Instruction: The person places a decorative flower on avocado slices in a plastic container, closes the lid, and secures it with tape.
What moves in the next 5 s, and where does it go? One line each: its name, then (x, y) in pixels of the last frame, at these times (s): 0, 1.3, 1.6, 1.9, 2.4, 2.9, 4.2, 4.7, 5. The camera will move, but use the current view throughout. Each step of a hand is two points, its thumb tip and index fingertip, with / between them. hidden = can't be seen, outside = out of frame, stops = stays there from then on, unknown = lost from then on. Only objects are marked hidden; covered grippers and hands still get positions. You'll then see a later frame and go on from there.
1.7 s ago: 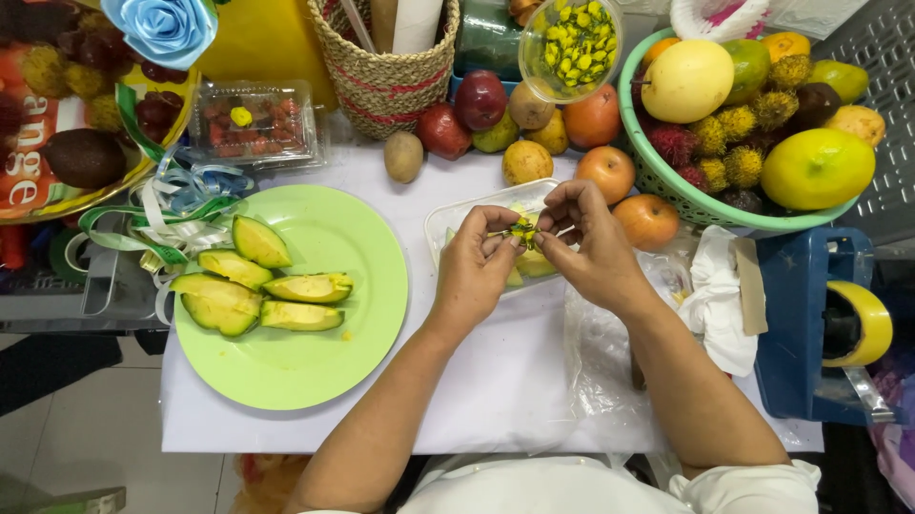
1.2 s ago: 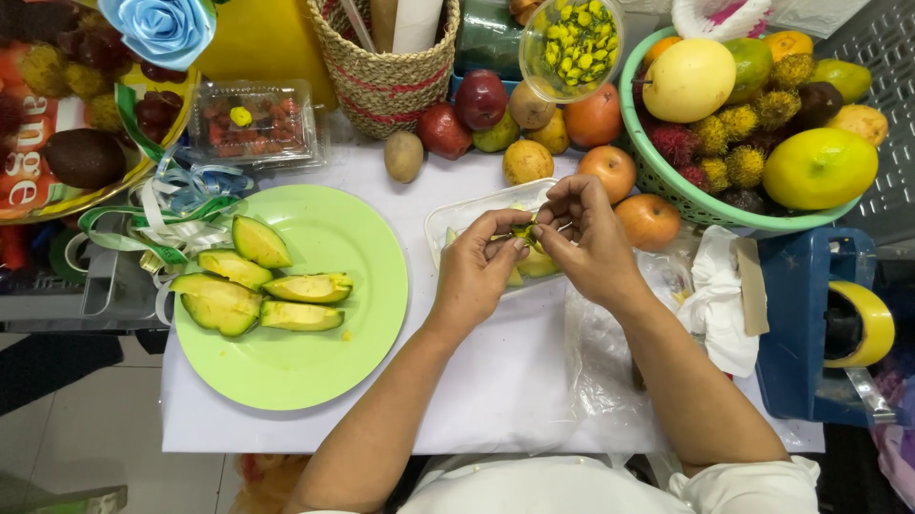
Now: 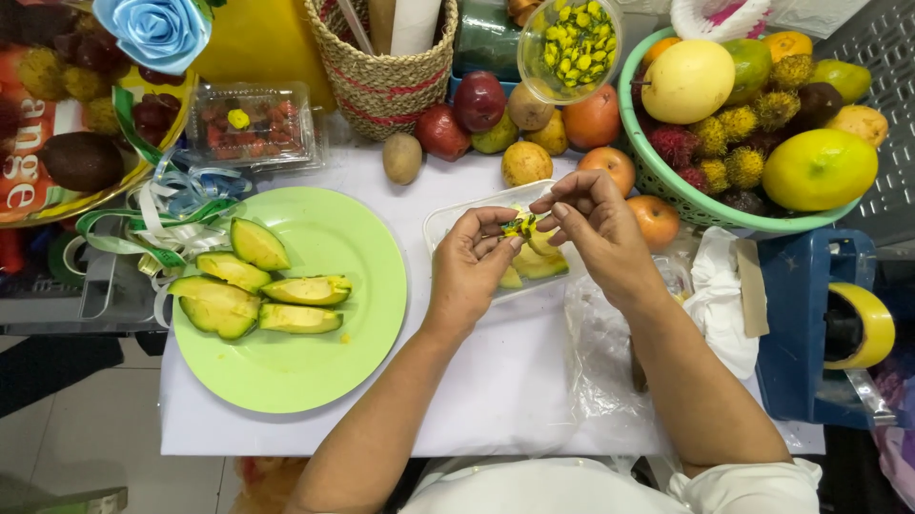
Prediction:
right hand: (556, 206)/(557, 188) (544, 222)/(544, 213) (527, 232)/(527, 228) (526, 231)/(526, 225) (527, 226)/(527, 223) (526, 227)/(527, 223) (522, 232)/(520, 225) (521, 233)/(533, 208) (521, 228)/(531, 213)

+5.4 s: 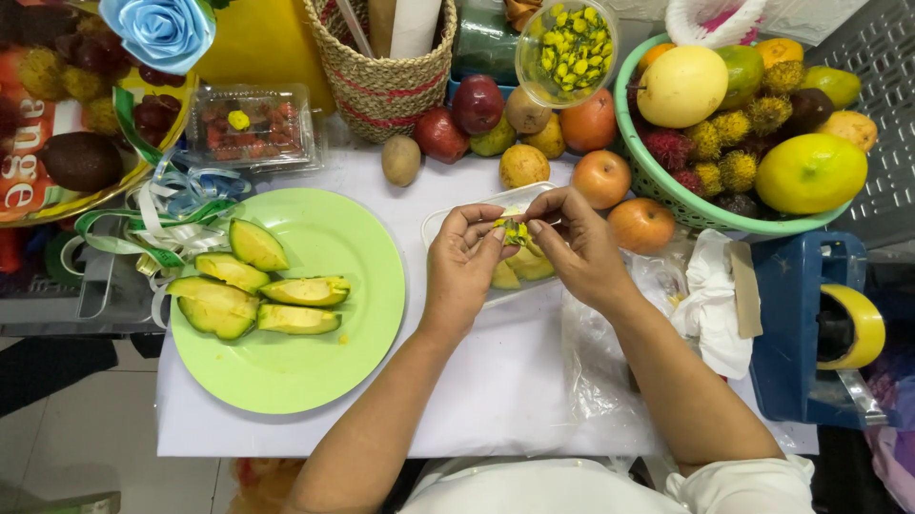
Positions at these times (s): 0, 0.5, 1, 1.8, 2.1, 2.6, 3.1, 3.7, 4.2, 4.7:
small yellow flower sprig: (515, 230) (510, 234) (518, 225) (516, 225) (508, 221) (512, 227) (510, 224) (494, 212) stops
left hand: (500, 228)/(498, 210) (495, 229)/(502, 210) (509, 229)/(509, 220) (503, 225)/(506, 223) (496, 223)/(499, 221) (501, 226)/(502, 224) (498, 226)/(499, 224) (482, 214)/(484, 209) stops
right hand: (532, 223)/(532, 213) (525, 238)/(509, 222) (523, 229)/(519, 213) (524, 232)/(527, 209) (584, 227)/(581, 197) (880, 318)/(861, 268) (672, 294)/(663, 272) (571, 295)/(575, 269) (567, 191)/(542, 166) (541, 175)/(496, 160)

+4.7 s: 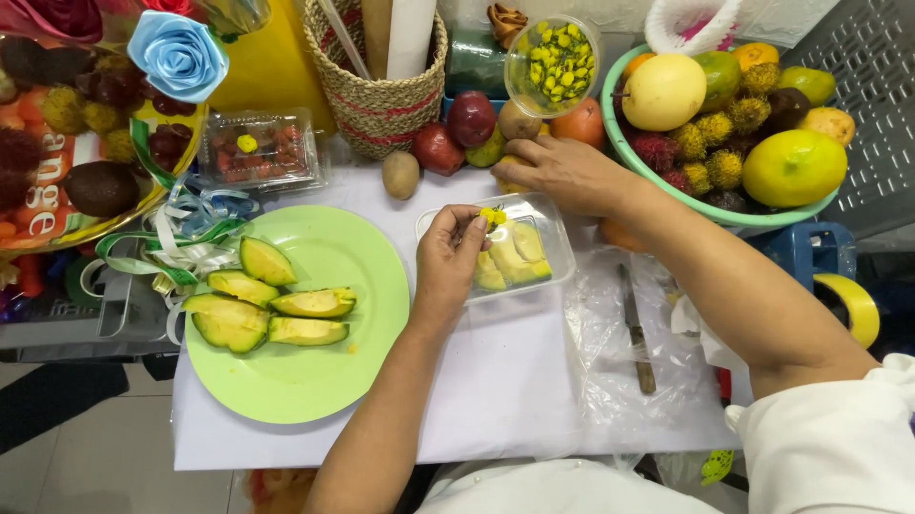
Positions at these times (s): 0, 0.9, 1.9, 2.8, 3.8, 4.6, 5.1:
blemished yellow-orange citrus fruit: (513, 174) (537, 173) stops
right hand: (537, 181)/(494, 169) (572, 199)/(541, 156) (840, 311)/(856, 295) (865, 375)/(867, 374) (884, 395)/(876, 400) (880, 405)/(895, 390) (877, 407)/(903, 391)

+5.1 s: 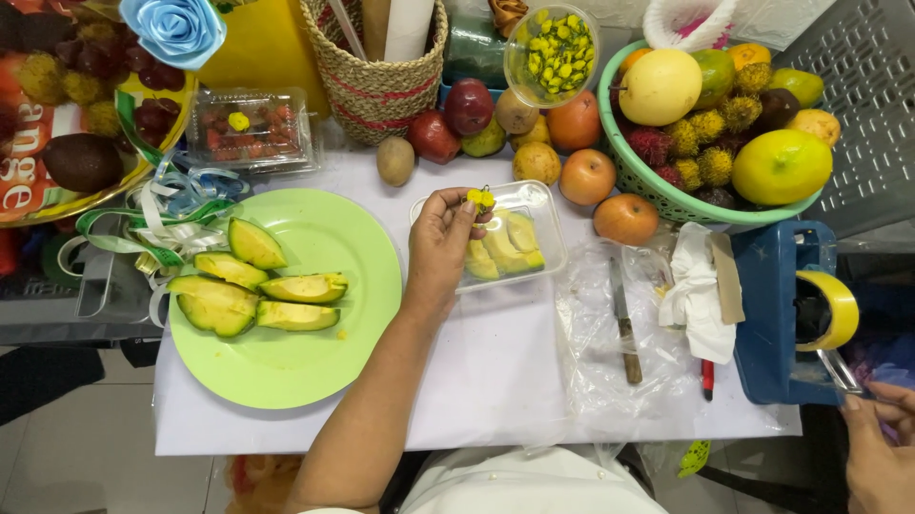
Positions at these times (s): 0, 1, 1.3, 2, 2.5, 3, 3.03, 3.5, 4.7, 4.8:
small yellow flower sprig: (480, 198) (482, 199) (482, 199) (482, 198) (484, 197) (484, 196) (484, 196) (488, 196) (524, 241) (521, 239)
strip of clear tape: (841, 374) (841, 374) (839, 373) (838, 375) (842, 375) (853, 393) (850, 403) hidden (540, 231) (539, 229)
left hand: (470, 203)/(472, 194) (471, 204)/(474, 195) (471, 204)/(474, 194) (471, 204)/(474, 194) (473, 205)/(476, 195) (477, 205)/(479, 194) (477, 205)/(478, 194) (479, 204)/(480, 193) (532, 240)/(535, 228) (530, 239)/(533, 228)
right hand: (850, 399)/(874, 385) (857, 396)/(884, 399) (853, 396)/(872, 397) (848, 401)/(868, 402) (846, 402)/(875, 407) (846, 406)/(868, 409) (840, 407)/(862, 411) unknown

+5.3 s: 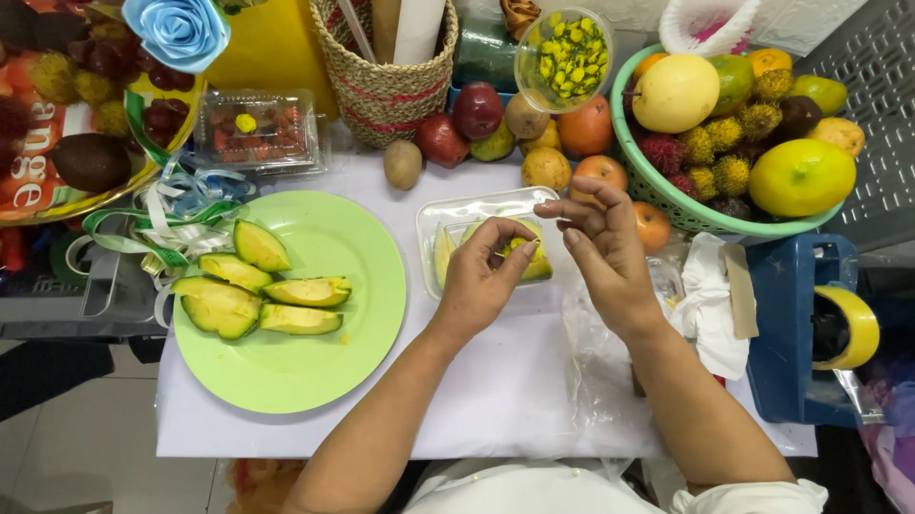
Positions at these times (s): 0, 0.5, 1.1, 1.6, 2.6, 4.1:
strip of clear tape: (535, 221) (524, 222) (512, 226) (511, 226) (531, 237) hidden
left hand: (529, 242)/(532, 234) (511, 229)/(516, 222) (507, 232)/(507, 228) (506, 232)/(507, 228) (521, 243)/(526, 240) (526, 244)/(528, 222)
right hand: (568, 230)/(575, 182) (554, 254)/(569, 186) (537, 257)/(547, 205) (532, 251)/(539, 208) (537, 231)/(537, 235) (541, 233)/(542, 229)

